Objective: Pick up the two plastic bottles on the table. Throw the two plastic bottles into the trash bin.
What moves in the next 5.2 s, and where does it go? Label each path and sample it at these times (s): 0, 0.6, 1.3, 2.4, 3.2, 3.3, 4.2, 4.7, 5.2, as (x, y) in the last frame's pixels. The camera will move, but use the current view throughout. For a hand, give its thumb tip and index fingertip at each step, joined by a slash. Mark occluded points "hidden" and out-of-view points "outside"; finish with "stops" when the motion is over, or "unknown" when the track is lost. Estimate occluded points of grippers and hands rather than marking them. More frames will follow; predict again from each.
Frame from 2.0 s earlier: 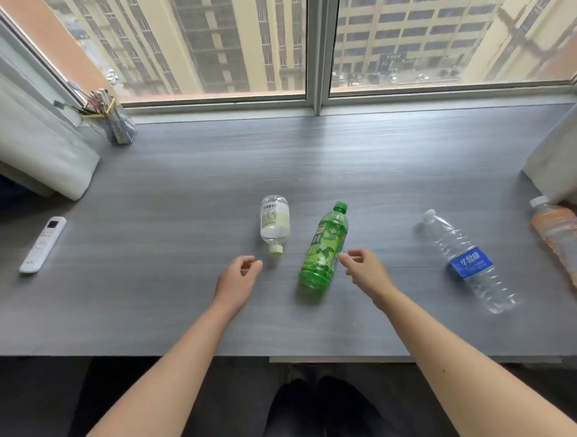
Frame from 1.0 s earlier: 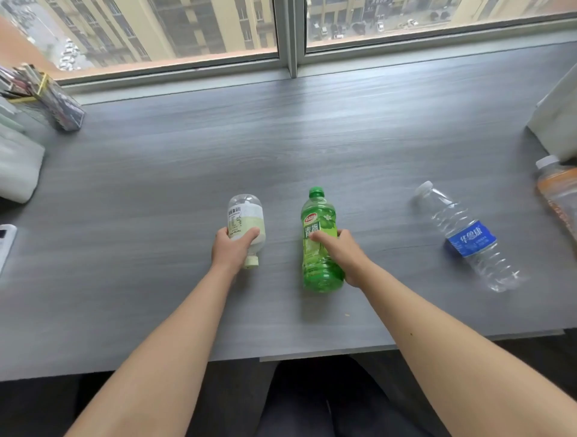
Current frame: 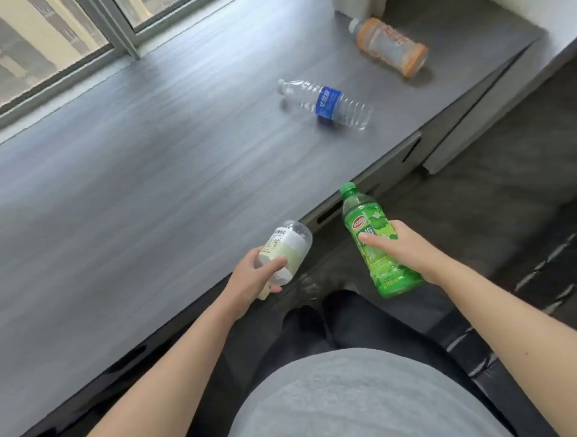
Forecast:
small clear bottle with pale green label: (283, 253) (368, 251) (476, 166) outside outside outside outside outside outside
green plastic tea bottle: (377, 241) (541, 339) outside outside outside outside outside outside outside
left hand: (285, 257)/(275, 248) (369, 263)/(344, 238) (466, 180)/(448, 164) outside outside outside outside outside outside
right hand: (355, 238)/(366, 235) (515, 324)/(526, 333) outside outside outside outside outside outside outside

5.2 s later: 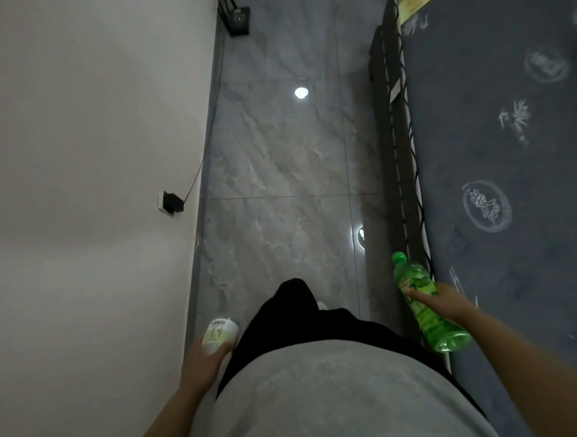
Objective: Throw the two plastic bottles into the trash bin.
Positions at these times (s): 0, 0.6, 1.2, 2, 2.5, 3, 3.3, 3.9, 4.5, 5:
small clear bottle with pale green label: (219, 336) (232, 164) (255, 85) outside outside outside outside outside outside outside
green plastic tea bottle: (427, 303) (427, 236) (418, 91) (403, 14) outside outside outside outside outside outside
left hand: (232, 343)/(217, 341) (241, 164)/(223, 163) (267, 82)/(260, 82) outside outside outside outside outside outside outside
right hand: (404, 292)/(413, 298) (401, 209)/(410, 222) (400, 57)/(409, 75) outside outside outside outside outside outside outside

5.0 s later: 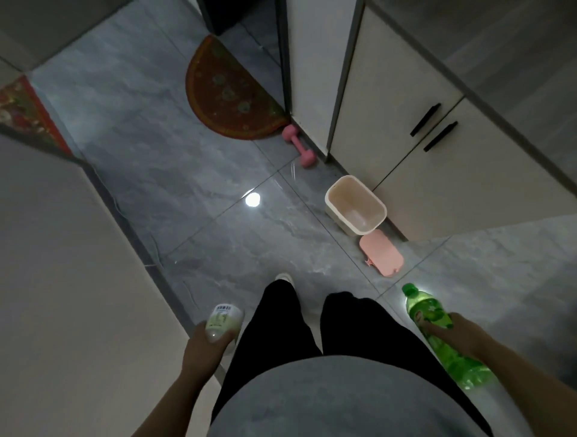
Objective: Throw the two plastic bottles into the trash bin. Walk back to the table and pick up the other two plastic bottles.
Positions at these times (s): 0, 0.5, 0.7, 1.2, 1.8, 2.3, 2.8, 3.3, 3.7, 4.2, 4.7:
small clear bottle with pale green label: (224, 323) (253, 217) (274, 197) (310, 183) (337, 187) (348, 193) (349, 214) stops
green plastic tea bottle: (444, 336) (406, 309) (388, 265) (352, 220) (353, 222) (355, 216) (354, 210) stops
left hand: (238, 331)/(220, 329) (262, 225)/(246, 218) (282, 205)/(269, 199) (311, 189)/(307, 177) (333, 194)/(339, 180) (343, 201)/(353, 183) (343, 214)/(353, 207) (348, 201)/(348, 203) (339, 211)/(333, 216) (339, 226)/(326, 227) (342, 238)/(331, 241)
right hand: (419, 324)/(434, 330) (387, 284)/(406, 294) (374, 242)/(394, 250) (344, 207)/(363, 206) (341, 210)/(351, 203) (349, 214)/(350, 215) (350, 217)/(358, 215) (362, 221)/(358, 220) (368, 244)/(363, 242) (364, 307)/(356, 300) (307, 392)/(302, 379)

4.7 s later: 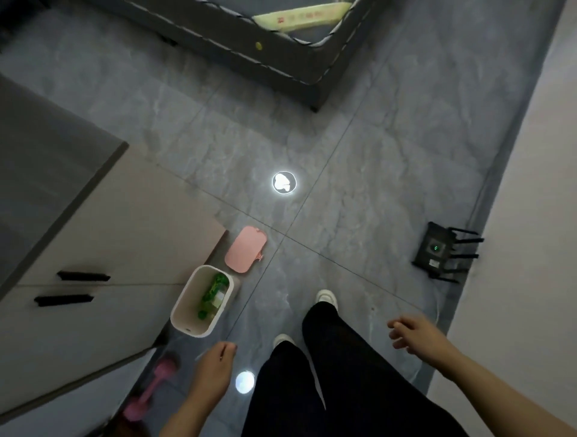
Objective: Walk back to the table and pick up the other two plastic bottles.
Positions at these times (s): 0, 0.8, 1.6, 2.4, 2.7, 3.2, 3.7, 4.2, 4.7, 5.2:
left hand: (232, 346)/(238, 360) (281, 223)/(281, 230) (393, 65)/(396, 73) outside outside outside outside outside outside outside
right hand: (396, 323)/(388, 328) (485, 231)/(472, 233) (575, 136)/(559, 145) outside outside outside outside outside outside outside

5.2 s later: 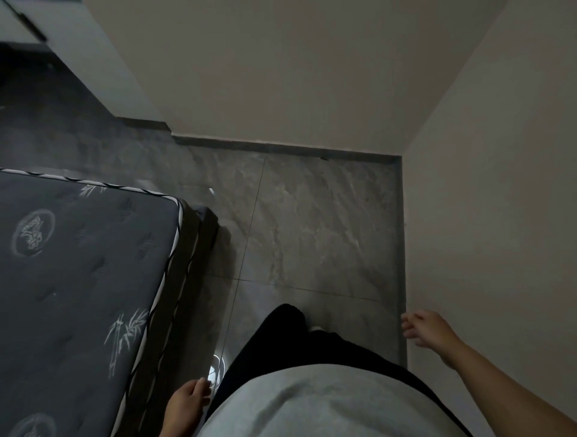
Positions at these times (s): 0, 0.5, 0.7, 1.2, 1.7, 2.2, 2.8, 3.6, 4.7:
left hand: (207, 380)/(215, 388) (193, 234)/(199, 245) (191, 191)/(200, 201) (178, 182)/(185, 181) (112, 134)/(124, 138) (75, 123)/(88, 123) outside outside outside
right hand: (413, 318)/(402, 324) (375, 245)/(373, 256) (359, 204)/(359, 216) (298, 91)/(299, 103) (245, 75)/(250, 86) (154, 35)/(159, 46) (100, 41)/(105, 49) (33, 21)/(30, 25) outside

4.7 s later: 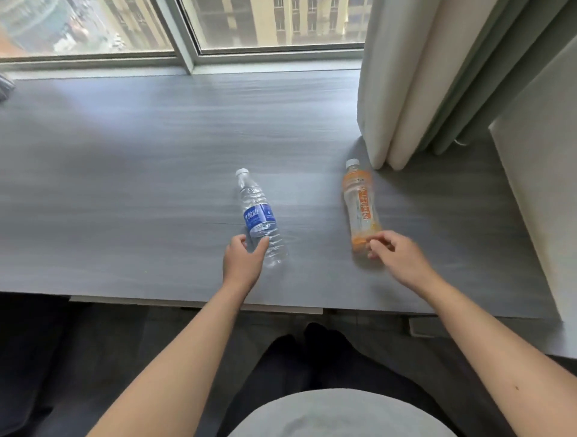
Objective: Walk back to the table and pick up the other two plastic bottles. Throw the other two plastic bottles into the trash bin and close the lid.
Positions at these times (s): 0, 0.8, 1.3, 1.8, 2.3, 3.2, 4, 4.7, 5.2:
clear water bottle with blue label: (259, 217) (264, 218) (259, 230) (274, 267) (272, 358) (340, 394) outside outside outside
plastic bottle with orange label: (361, 206) (365, 205) (362, 207) (372, 257) (403, 424) outside outside outside outside
left hand: (265, 236)/(247, 236) (280, 225)/(262, 221) (276, 238)/(258, 226) (286, 273)/(276, 258) (277, 383)/(282, 330) (348, 424)/(351, 365) outside/(561, 424) outside outside
right hand: (370, 241)/(361, 239) (347, 207)/(380, 199) (347, 212)/(370, 207) (349, 252)/(355, 251) (378, 406)/(394, 401) outside outside outside outside

